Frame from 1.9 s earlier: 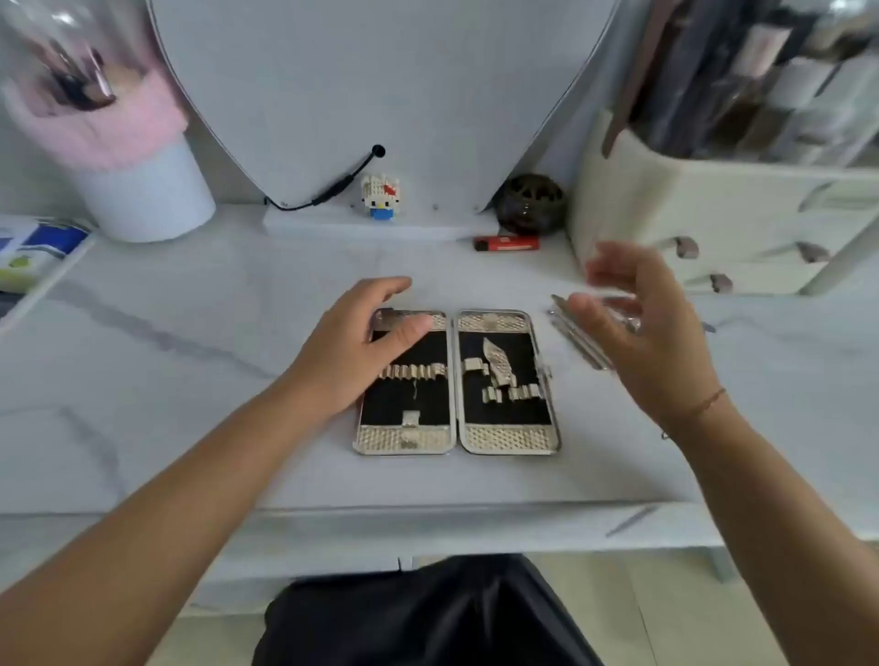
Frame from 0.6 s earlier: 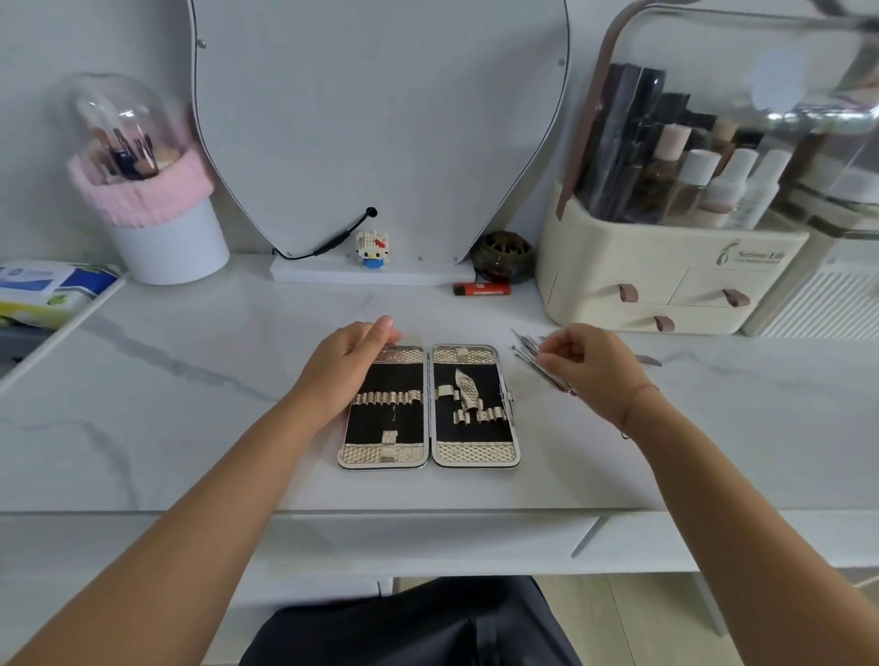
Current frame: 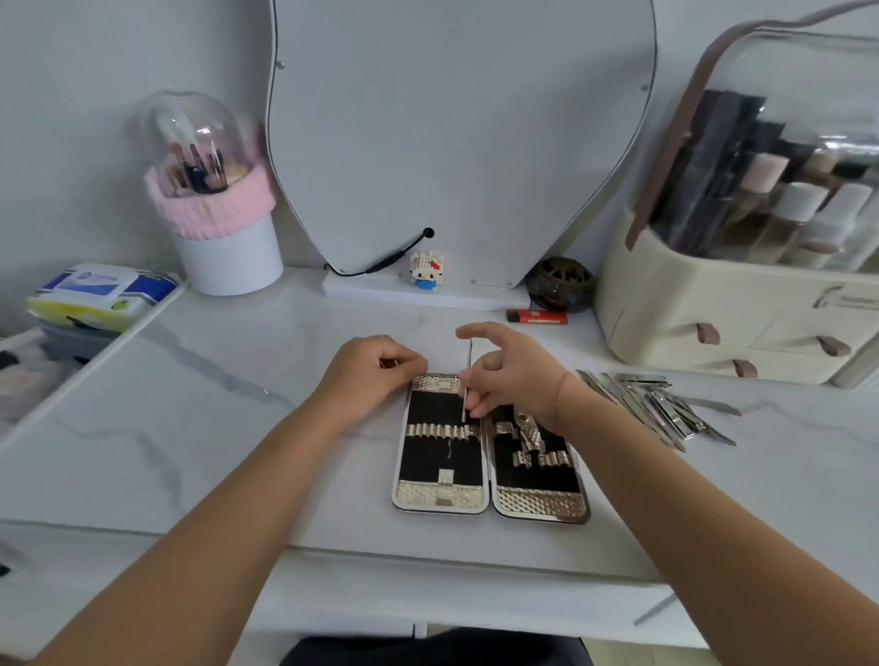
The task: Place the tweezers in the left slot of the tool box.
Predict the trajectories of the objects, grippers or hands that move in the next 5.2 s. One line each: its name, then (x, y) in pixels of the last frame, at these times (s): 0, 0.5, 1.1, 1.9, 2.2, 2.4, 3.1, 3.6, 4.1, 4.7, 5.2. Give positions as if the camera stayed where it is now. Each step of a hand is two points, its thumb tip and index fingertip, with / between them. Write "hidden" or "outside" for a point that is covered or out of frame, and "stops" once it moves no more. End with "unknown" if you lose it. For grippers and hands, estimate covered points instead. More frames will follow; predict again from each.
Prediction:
thin bent-tip metal pick: (467, 382) (460, 392) (460, 401) (458, 415) (458, 416) (457, 416) (458, 434) stops
straight metal manicure stick: hidden hidden hidden hidden hidden hidden hidden hidden hidden (526, 408) (525, 439)
right hand: (457, 378)/(453, 336) (449, 379)/(454, 350) (453, 376)/(450, 358) (464, 359)/(457, 380) (463, 361)/(447, 377) (464, 359)/(449, 379) (467, 366)/(453, 390) (603, 405)/(609, 404) (605, 398)/(612, 414) (519, 399)/(516, 366) (515, 412)/(511, 394)

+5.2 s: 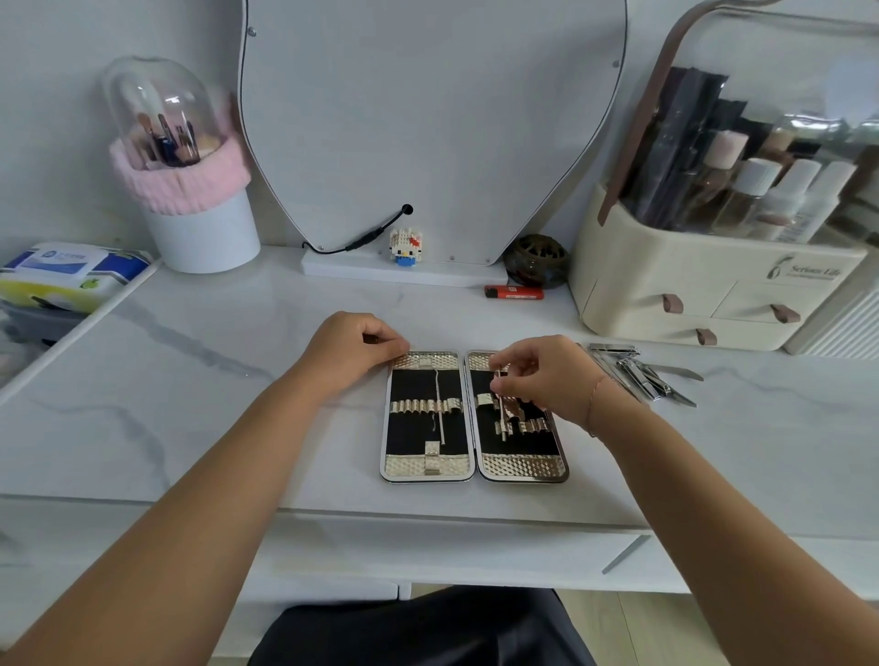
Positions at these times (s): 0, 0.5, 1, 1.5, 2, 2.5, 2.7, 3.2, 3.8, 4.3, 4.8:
slim metal ear pick: hidden hidden hidden (578, 378) (579, 357) (551, 370) (557, 369) (556, 366) (561, 355) (550, 376) (541, 377)
right hand: (491, 380)/(487, 363) (505, 371)/(482, 370) (580, 349)/(571, 344) (580, 382)/(591, 391) (588, 368)/(591, 378) (554, 386)/(540, 323) (559, 386)/(535, 331) (558, 387)/(529, 337) (557, 350)/(553, 366) (548, 376)/(537, 332) (537, 377)/(534, 345)

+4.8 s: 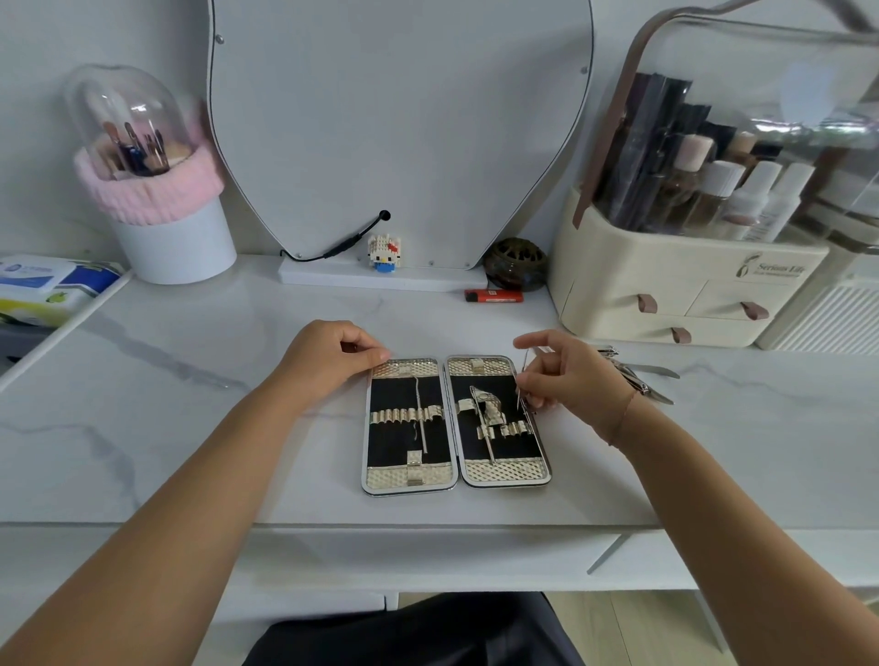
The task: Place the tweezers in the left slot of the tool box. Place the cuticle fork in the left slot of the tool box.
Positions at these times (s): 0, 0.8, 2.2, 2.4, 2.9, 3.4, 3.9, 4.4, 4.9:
slim metal ear pick: (522, 380) (518, 399) (521, 418) stops
double-ended metal cuticle pusher: hidden hidden (559, 394) (556, 393) (525, 366) (400, 371) (391, 380) (391, 388) (390, 409)
right hand: (517, 381)/(513, 349) (511, 393)/(503, 365) (549, 384)/(557, 392) (548, 386)/(558, 401) (518, 362)/(511, 341) (399, 345)/(399, 331) (392, 348)/(393, 337) (395, 340)/(389, 352) (399, 360)/(382, 366)

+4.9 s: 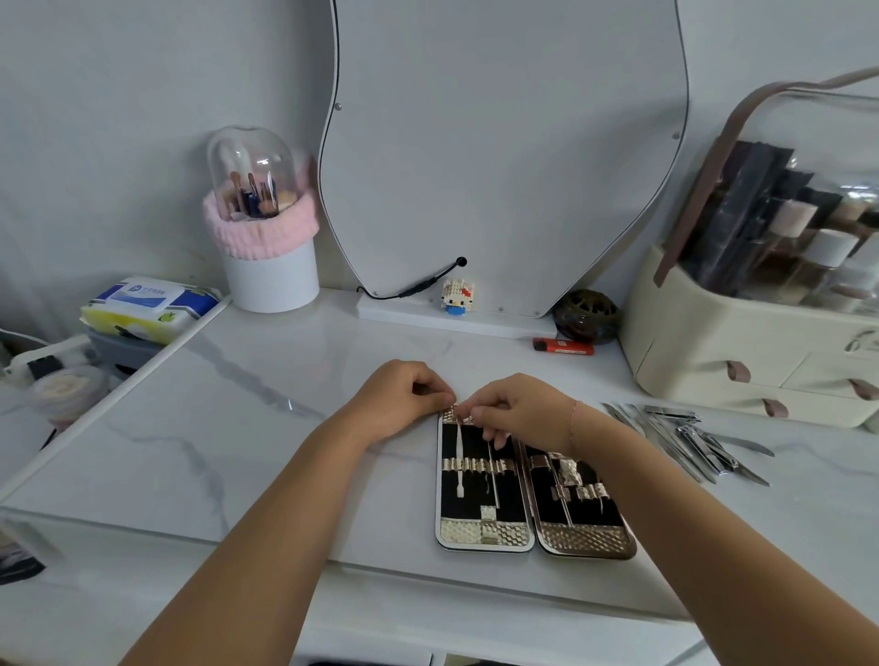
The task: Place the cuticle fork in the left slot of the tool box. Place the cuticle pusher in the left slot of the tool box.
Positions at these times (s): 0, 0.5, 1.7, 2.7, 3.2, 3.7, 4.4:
short flat metal manicure tool: hidden hidden (649, 430) (505, 416) (501, 419) (499, 417) (494, 417)
right hand: (472, 406)/(454, 410) (472, 414)/(455, 418) (646, 428)/(660, 442) (511, 416)/(510, 412) (511, 414)/(508, 414) (514, 415)/(500, 409) (522, 404)/(511, 408)

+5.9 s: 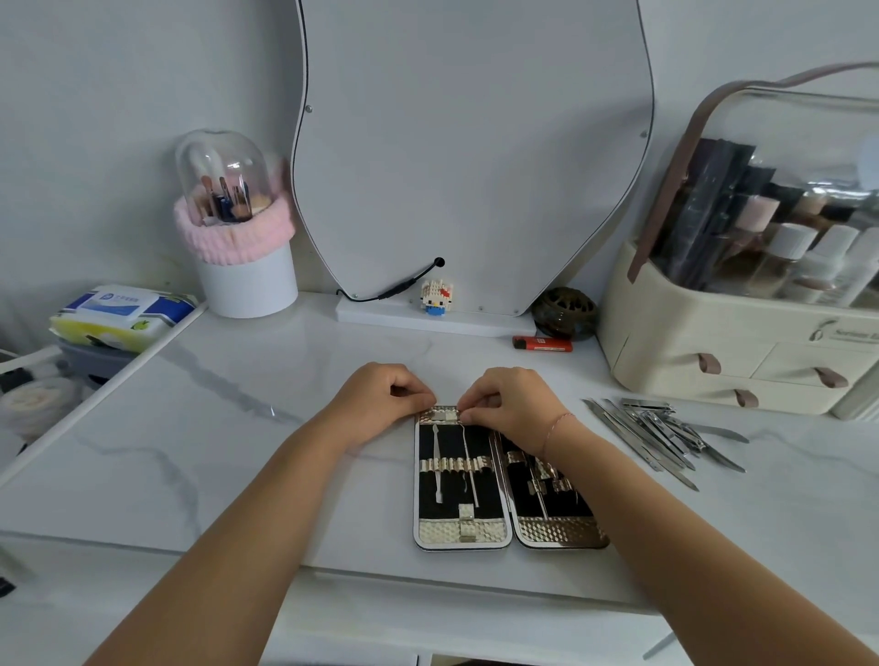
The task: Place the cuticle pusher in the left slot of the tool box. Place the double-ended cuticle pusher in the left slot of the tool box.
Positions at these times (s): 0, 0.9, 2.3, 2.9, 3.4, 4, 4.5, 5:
flat narrow metal cuticle tool: hidden (622, 430) (437, 427) (429, 425) (427, 432) (429, 458) (431, 466) (433, 479)
left hand: (435, 401)/(436, 401) (432, 401)/(434, 400) (435, 398)/(433, 397) (432, 398)/(432, 397) (429, 399)/(429, 398) (418, 409)/(421, 409) (429, 409)/(425, 410) (430, 417)/(434, 413)
right hand: (460, 413)/(458, 408) (609, 427)/(622, 433) (437, 393)/(440, 387) (433, 387)/(432, 387) (440, 393)/(429, 397) (447, 412)/(422, 420) (456, 421)/(428, 432) (619, 433)/(622, 431)

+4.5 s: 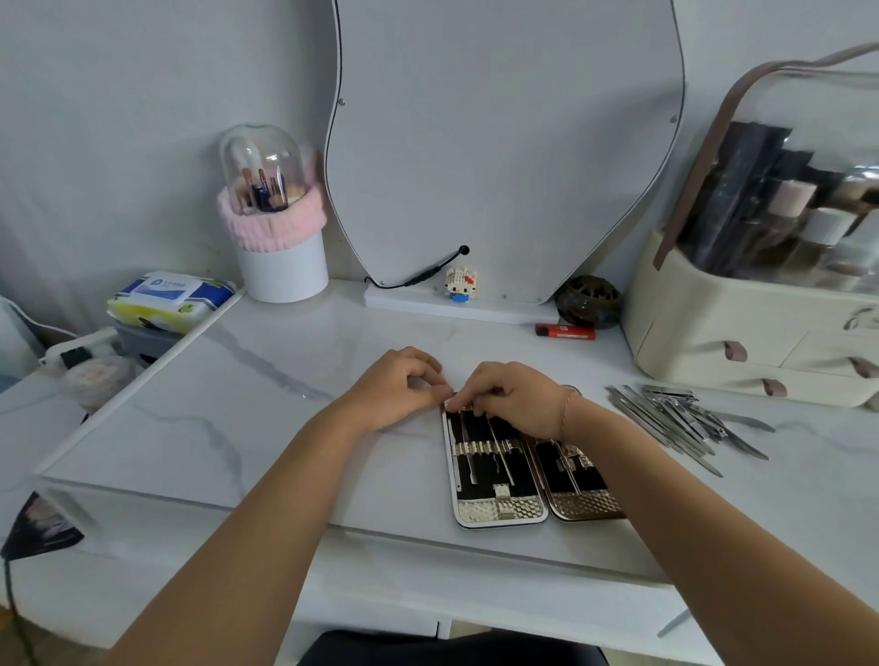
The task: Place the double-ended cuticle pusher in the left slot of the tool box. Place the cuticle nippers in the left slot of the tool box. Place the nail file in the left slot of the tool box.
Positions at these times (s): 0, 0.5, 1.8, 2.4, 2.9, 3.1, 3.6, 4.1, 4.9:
metal spatula-tip cuticle tool: hidden hidden (476, 414) (460, 420) (462, 428) (459, 443) stops
right hand: (477, 402)/(450, 410) (638, 418)/(642, 416) (475, 385)/(468, 382) (458, 386)/(454, 384) (465, 387)/(452, 394) (460, 399)/(444, 407) (468, 410)/(447, 410) (636, 419)/(643, 418) (633, 421)/(644, 417)

